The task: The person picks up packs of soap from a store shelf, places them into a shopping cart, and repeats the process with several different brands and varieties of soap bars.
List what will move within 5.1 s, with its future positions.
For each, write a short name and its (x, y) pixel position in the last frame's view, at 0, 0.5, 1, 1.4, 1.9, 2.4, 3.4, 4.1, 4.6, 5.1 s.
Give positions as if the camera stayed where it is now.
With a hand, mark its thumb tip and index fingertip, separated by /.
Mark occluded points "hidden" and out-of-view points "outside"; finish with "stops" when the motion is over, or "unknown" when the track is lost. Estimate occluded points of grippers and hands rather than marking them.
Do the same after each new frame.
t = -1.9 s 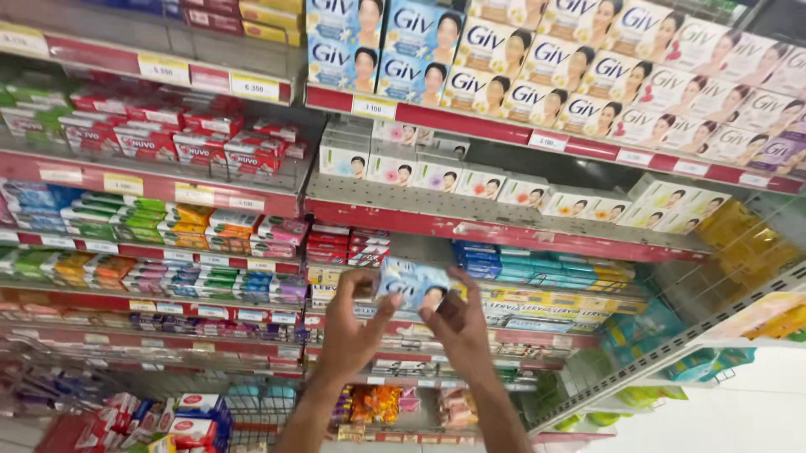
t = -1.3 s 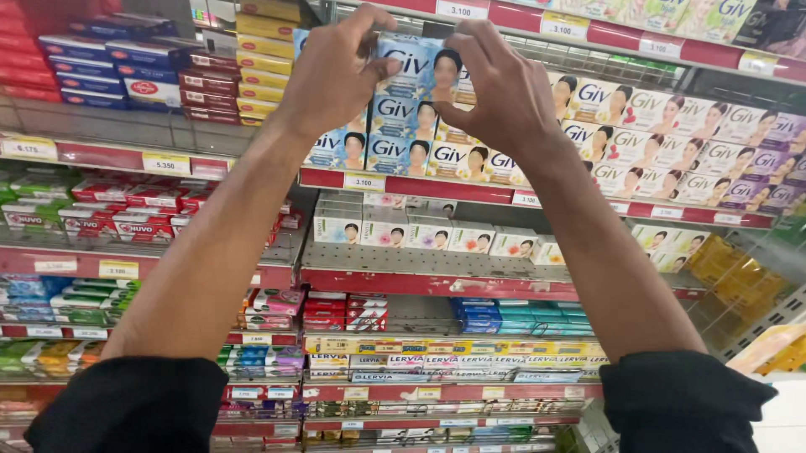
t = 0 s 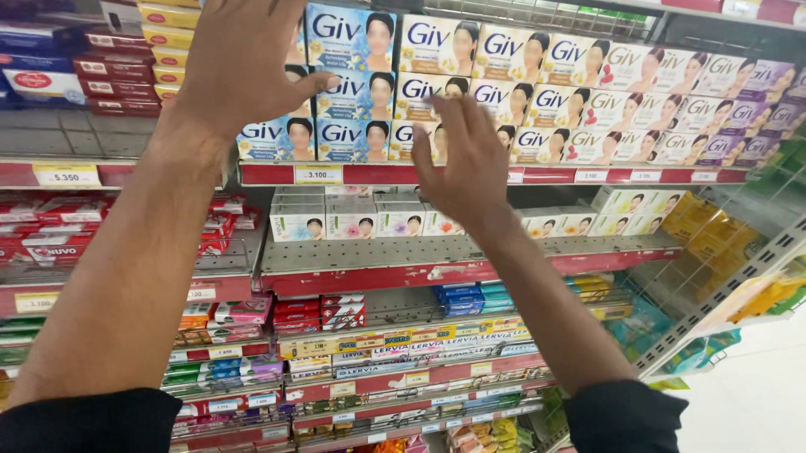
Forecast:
cream Giv soap box: outside outside outside outside outside outside outside outside (398, 368) (472, 157)
cream Giv soap box: (438, 47) (438, 47) (453, 50) (453, 56) hidden hidden hidden hidden (444, 55) (444, 55)
stacked pair of cream Giv soap boxes: (426, 118) (426, 118) (433, 120) (432, 121) hidden hidden hidden hidden (438, 107) (438, 107)
right hand: (415, 127)/(424, 103) (399, 191)/(416, 157) (390, 190)/(414, 158) (385, 189)/(415, 161) (390, 194)/(415, 150) (348, 442)/(347, 421) outside outside (422, 366)/(422, 358) (507, 166)/(513, 134)

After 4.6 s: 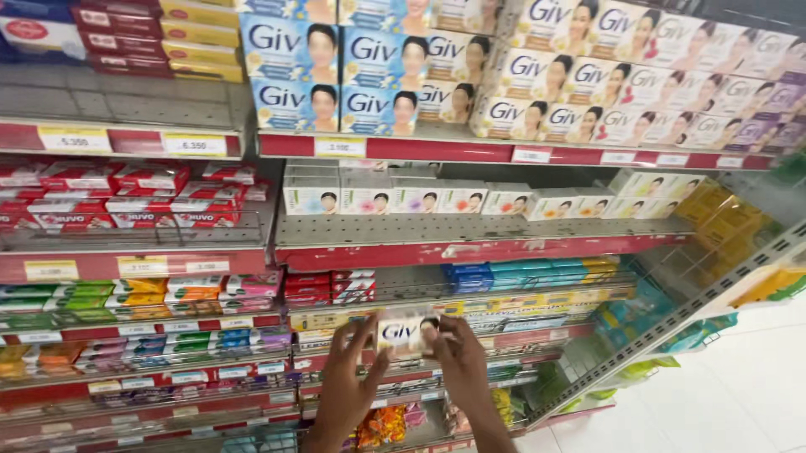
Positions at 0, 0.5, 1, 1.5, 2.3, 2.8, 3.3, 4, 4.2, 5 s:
cream Giv soap box: (408, 335) (497, 123) (465, 117) (467, 116) (461, 116) (453, 112) (458, 114) hidden hidden hidden
left hand: (387, 349)/(374, 310) (467, 144)/(480, 93) (434, 106)/(446, 101) (431, 106)/(450, 95) (438, 118)/(448, 78) (432, 121)/(440, 91) (432, 122)/(448, 92) (329, 422)/(297, 407) outside outside
right hand: (430, 334)/(429, 326) (534, 134)/(544, 99) (475, 140)/(486, 96) (481, 144)/(488, 110) (490, 130)/(501, 102) (483, 125)/(494, 109) (477, 141)/(481, 127) (372, 384)/(366, 371) outside outside

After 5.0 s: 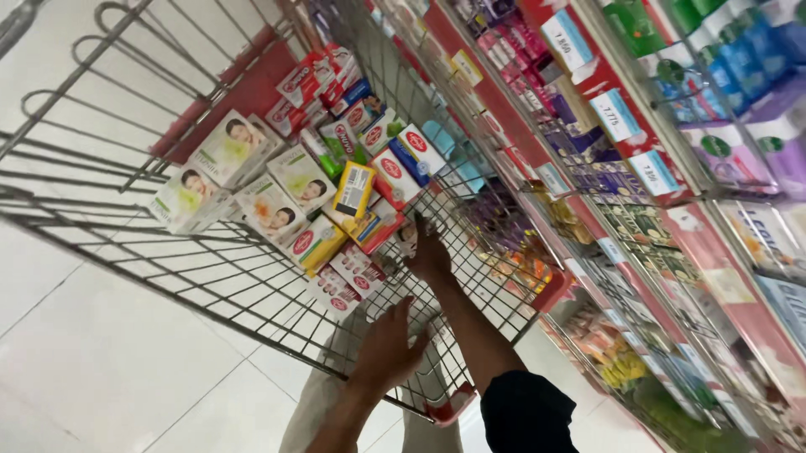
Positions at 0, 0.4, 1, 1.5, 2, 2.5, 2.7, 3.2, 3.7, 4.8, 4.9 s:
cream Giv soap box: (405, 237) (462, 299) outside hidden hidden hidden hidden hidden hidden hidden hidden
left hand: (429, 327)/(411, 296) (464, 319)/(461, 275) outside unknown
right hand: (404, 258)/(418, 211) (466, 280)/(497, 279) unknown

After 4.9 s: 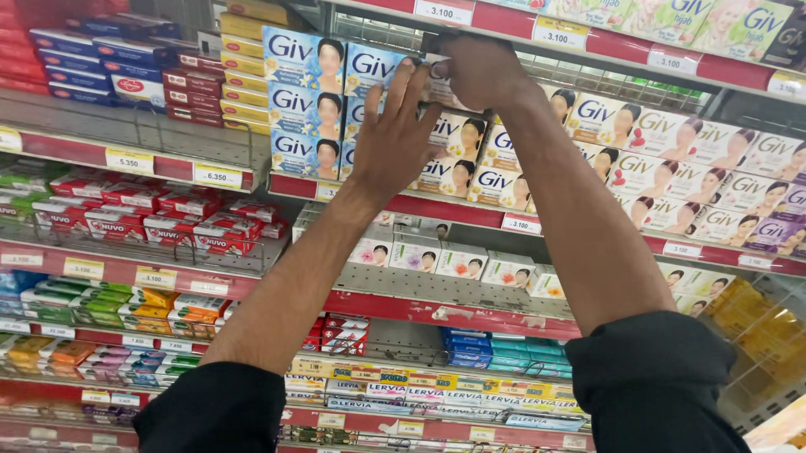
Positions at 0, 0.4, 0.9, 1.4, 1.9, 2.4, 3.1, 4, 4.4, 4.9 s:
cream Giv soap box: (442, 78) (445, 84) (452, 88) (453, 90) (465, 106) hidden hidden hidden hidden hidden
left hand: (444, 150)/(430, 111) (444, 153)/(428, 109) (444, 154)/(431, 108) (449, 153)/(437, 103) (400, 259)/(382, 230) outside outside outside outside outside
right hand: (454, 66)/(427, 49) (444, 73)/(431, 51) (457, 72)/(429, 55) (440, 77)/(433, 49) (515, 224)/(505, 207) outside outside outside outside outside

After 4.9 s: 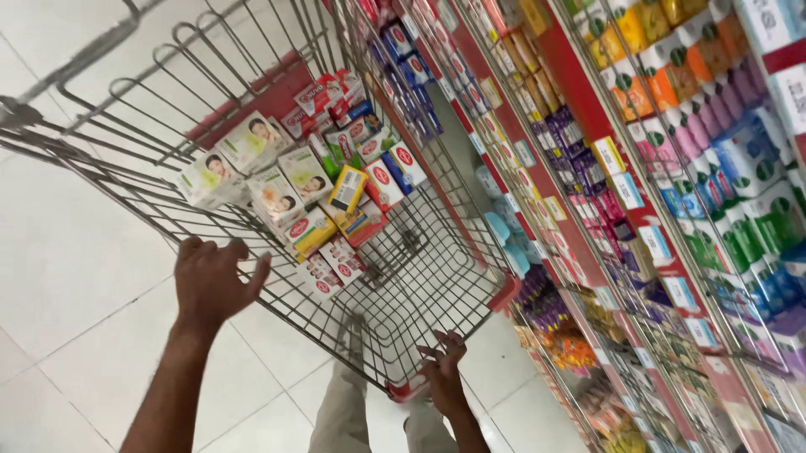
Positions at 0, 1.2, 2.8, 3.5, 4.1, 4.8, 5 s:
wire shopping cart with red handle: (321, 201) (267, 153) hidden hidden hidden hidden hidden
yellow and white Lifebuoy soap bar: (348, 189) (311, 164) outside hidden hidden hidden hidden
left hand: (267, 253)/(243, 258) (208, 195)/(192, 202) (778, 237)/(748, 240) unknown
right hand: (428, 365)/(444, 334) (322, 168)/(301, 154) outside unknown

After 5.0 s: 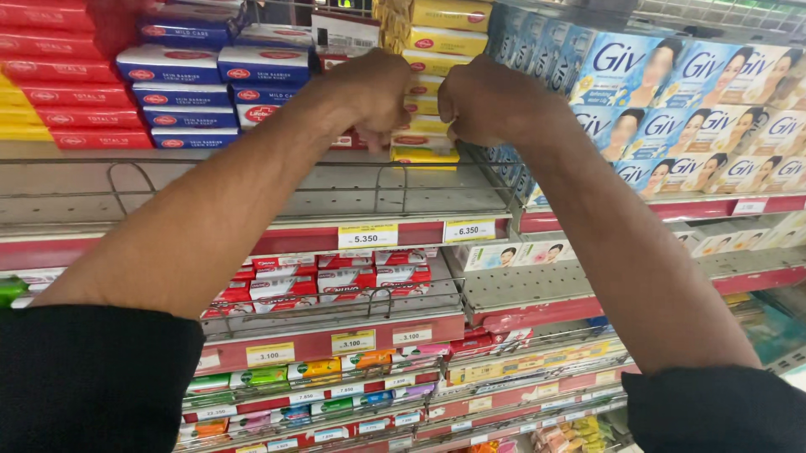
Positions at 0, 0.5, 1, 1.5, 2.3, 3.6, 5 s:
left hand: (407, 130)/(400, 106) (325, 106)/(329, 31) (290, 109)/(296, 55) (370, 130)/(390, 80) (378, 104)/(389, 105) outside outside
right hand: (459, 136)/(445, 118) (421, 170)/(410, 143) (431, 174)/(419, 143) (439, 168)/(420, 148) (450, 124)/(420, 121) outside outside

